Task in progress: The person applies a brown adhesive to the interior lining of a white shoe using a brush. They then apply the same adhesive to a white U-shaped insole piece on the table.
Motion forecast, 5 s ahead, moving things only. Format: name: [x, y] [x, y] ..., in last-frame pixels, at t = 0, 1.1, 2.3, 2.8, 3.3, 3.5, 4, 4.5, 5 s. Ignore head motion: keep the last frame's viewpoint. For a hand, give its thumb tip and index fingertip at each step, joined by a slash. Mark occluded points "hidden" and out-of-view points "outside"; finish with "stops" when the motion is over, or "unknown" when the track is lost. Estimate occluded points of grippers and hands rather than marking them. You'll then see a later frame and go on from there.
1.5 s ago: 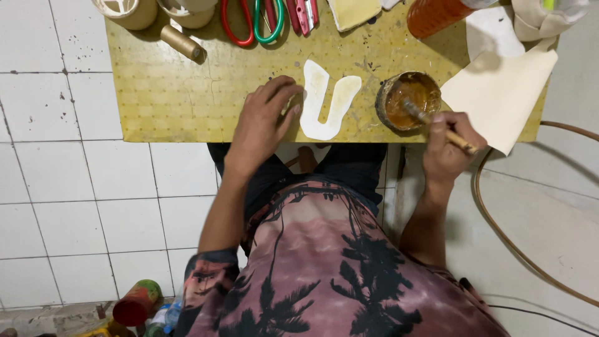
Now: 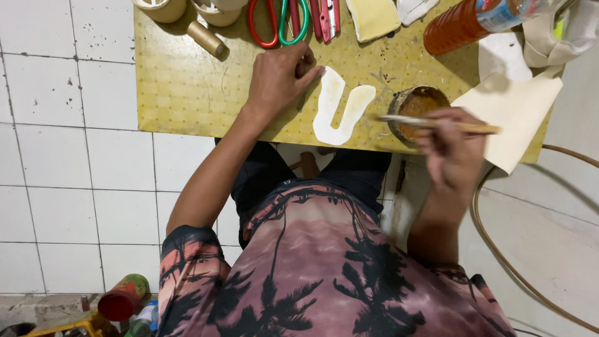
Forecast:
wooden-handled glue brush: [438, 124] [374, 95] [363, 94] [374, 98] [375, 102] [376, 105] [370, 86] stops
left hand: [323, 73]/[307, 70] [324, 74]/[308, 68] [323, 75]/[307, 69] [323, 76]/[306, 69] [322, 75]/[307, 69] [323, 75]/[306, 70] [323, 74]/[308, 68] [311, 71]/[309, 68] [322, 87]/[308, 78]
right hand: [442, 123]/[436, 123] [366, 103]/[365, 97] [356, 96]/[353, 93] [360, 102]/[360, 100] [366, 103]/[364, 105] [372, 109]/[365, 111] [365, 91]/[364, 84] [362, 81]/[361, 74] [363, 83]/[359, 76]

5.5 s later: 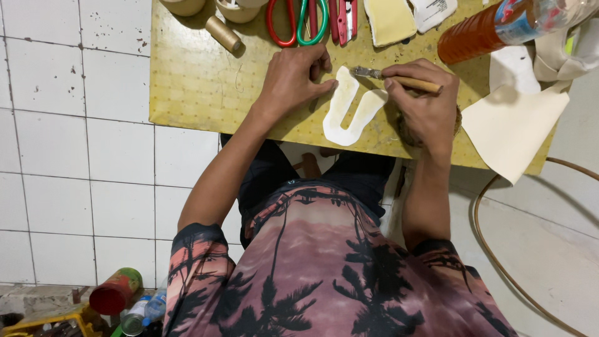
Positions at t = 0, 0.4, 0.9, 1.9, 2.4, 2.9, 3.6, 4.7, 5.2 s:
wooden-handled glue brush: [396, 80] [390, 80] [401, 80] [490, 130] [505, 148] [476, 146] [373, 132] [374, 121] [373, 145]
right hand: [385, 84]/[383, 77] [383, 80]/[381, 75] [392, 80]/[384, 76] [482, 124]/[478, 125] [500, 137]/[494, 139] [474, 138]/[466, 144] [366, 136]/[366, 130] [368, 128]/[368, 122] [367, 147]/[365, 144]

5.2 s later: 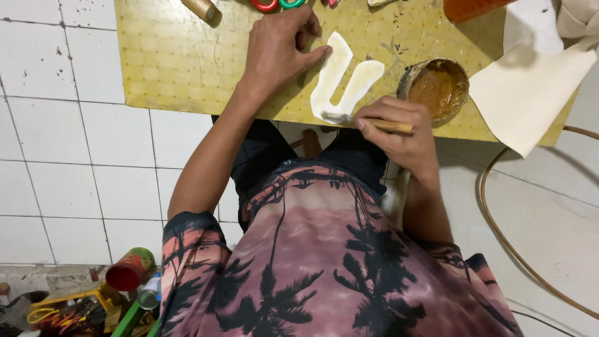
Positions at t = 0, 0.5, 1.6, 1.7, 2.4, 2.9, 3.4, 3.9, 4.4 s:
wooden-handled glue brush: [368, 123] [481, 114] [466, 112] [429, 114] [368, 108] [379, 106] [373, 102] [478, 111] [481, 113]
left hand: [327, 55]/[312, 42] [318, 40]/[318, 41] [312, 100]/[305, 76] stops
right hand: [361, 126]/[359, 123] [463, 106]/[465, 101] [486, 107]/[469, 118] [434, 110]/[428, 112] [356, 112]/[355, 107] [364, 115]/[364, 114] [361, 114]/[360, 105] [465, 105]/[466, 103] [468, 108]/[468, 107]

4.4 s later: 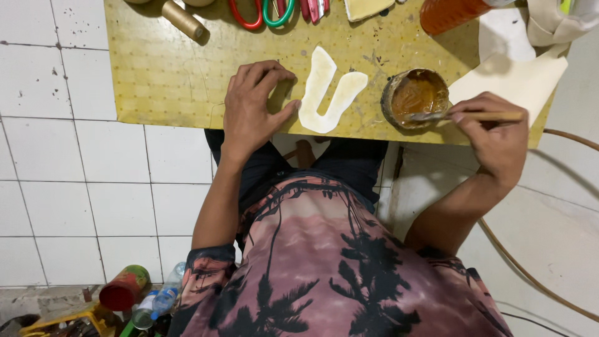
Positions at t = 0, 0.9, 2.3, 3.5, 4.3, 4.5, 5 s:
wooden-handled glue brush: [463, 116] [373, 137] [370, 128] [374, 127] [464, 125] [455, 119] [482, 135]
left hand: [298, 106]/[292, 87] [304, 120]/[298, 85] [303, 121]/[296, 86] [303, 121]/[297, 86] [292, 103]/[294, 99] [285, 112]/[290, 109] [305, 143]/[310, 133]
right hand: [451, 111]/[451, 110] [369, 140]/[368, 135] [362, 130]/[360, 126] [369, 131]/[366, 128] [459, 121]/[455, 119] [454, 119]/[451, 116] [491, 124]/[482, 132]

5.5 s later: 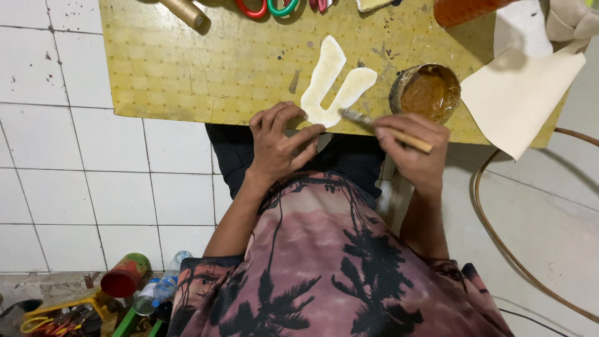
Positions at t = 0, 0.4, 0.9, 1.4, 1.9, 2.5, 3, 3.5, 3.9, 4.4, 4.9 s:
wooden-handled glue brush: [386, 130] [400, 120] [397, 121] [390, 122] [406, 119] [429, 112] [469, 128] [453, 133] [383, 130] [381, 123] [374, 122]
left hand: [319, 140]/[322, 134] [318, 141]/[322, 135] [318, 141]/[323, 134] [317, 141]/[322, 135] [317, 141]/[323, 135] [317, 142]/[322, 135] [307, 134]/[308, 127] [299, 110]/[291, 99] [307, 112]/[293, 99] [306, 111]/[298, 99] [306, 112]/[304, 99]
right hand: [381, 131]/[380, 125] [388, 126]/[390, 122] [389, 128]/[387, 120] [385, 131]/[380, 124] [400, 128]/[396, 119] [424, 113]/[424, 107] [471, 122]/[463, 121] [459, 126]/[448, 132] [371, 128]/[370, 130] [370, 123]/[370, 123] [363, 118]/[362, 119]

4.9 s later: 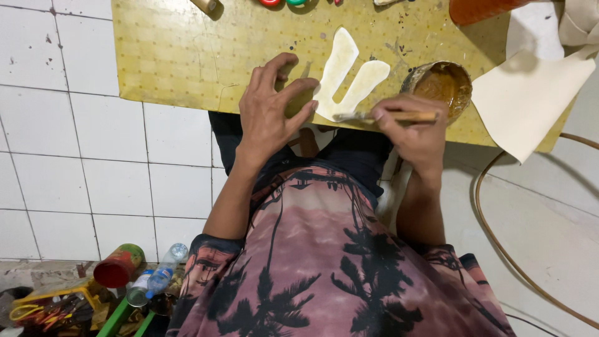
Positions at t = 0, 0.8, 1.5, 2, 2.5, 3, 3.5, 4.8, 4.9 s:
wooden-handled glue brush: [385, 117] [456, 83] [520, 117] [425, 83] [398, 64] [407, 62] [405, 61] [482, 115] [482, 120]
left hand: [316, 104]/[315, 91] [315, 105]/[320, 92] [317, 81]/[326, 72] [317, 82]/[327, 74] [318, 84]/[327, 72] [319, 84]/[328, 72] [319, 84]/[327, 73] [320, 81]/[326, 74] [321, 80]/[327, 74]
right hand: [375, 112]/[373, 113] [454, 75]/[448, 76] [520, 105]/[505, 114] [420, 81]/[416, 78] [387, 57]/[385, 59] [396, 54]/[392, 59] [394, 54]/[391, 57] [482, 103]/[473, 107] [486, 110]/[477, 112]

